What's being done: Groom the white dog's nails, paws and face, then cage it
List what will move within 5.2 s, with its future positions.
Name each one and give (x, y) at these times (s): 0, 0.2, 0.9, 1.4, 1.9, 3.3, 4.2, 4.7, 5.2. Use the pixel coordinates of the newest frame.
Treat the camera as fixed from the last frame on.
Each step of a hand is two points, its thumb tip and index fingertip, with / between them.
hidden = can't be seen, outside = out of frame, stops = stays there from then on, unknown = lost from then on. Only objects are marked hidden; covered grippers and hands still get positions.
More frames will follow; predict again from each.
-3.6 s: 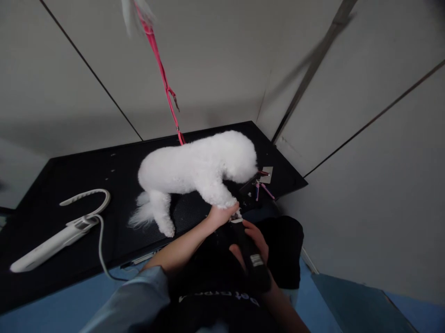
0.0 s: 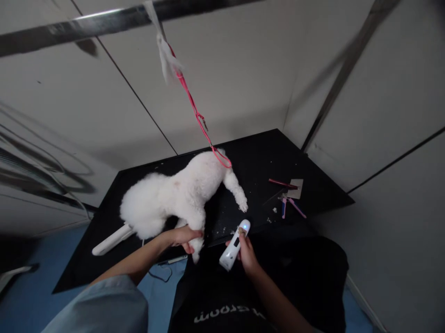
white and black electric clipper: (235, 245) (235, 240) (231, 228) (236, 234) (243, 229) (238, 240) (235, 223) (238, 235) (238, 230)
right hand: (240, 231)/(234, 236) (235, 234)/(234, 233) (219, 232)/(221, 231) (227, 232)/(232, 229) (235, 233)/(239, 225) (223, 240)/(232, 233) (226, 232)/(230, 220) (236, 236)/(238, 231) (230, 239)/(231, 227)

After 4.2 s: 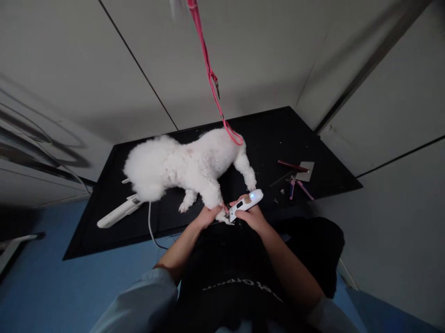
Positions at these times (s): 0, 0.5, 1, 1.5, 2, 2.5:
white and black electric clipper: (246, 203) (247, 214) (250, 210) (249, 207) (270, 183) (286, 166)
right hand: (237, 212)/(240, 200) (246, 216)/(246, 210) (241, 219)/(242, 207) (243, 216)/(242, 204) unknown

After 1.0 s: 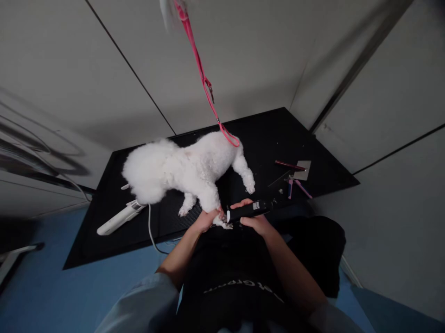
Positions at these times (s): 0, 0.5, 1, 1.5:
white and black electric clipper: (249, 210) (248, 208) (269, 183) (284, 166)

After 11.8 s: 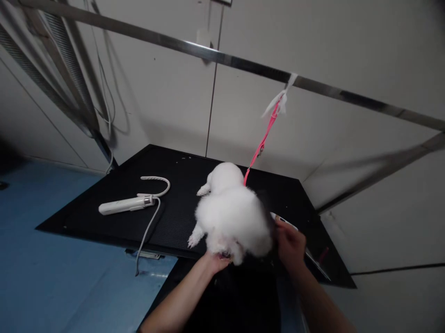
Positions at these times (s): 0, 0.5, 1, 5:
fluffy white dog: (228, 209) (225, 208) hidden (219, 210)
dark metal grooming comb: (266, 211) (253, 222) (270, 204) (267, 174)
right hand: (281, 226)/(275, 224) (267, 229)/(261, 227) (274, 199)/(268, 200) (254, 187)/(255, 201)

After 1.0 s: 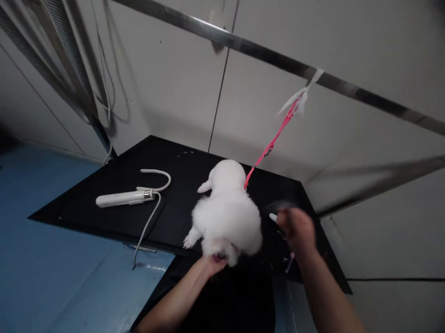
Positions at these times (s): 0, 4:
dark metal grooming comb: (280, 208) (276, 176)
right hand: (285, 204)/(276, 204) (261, 189)/(261, 202)

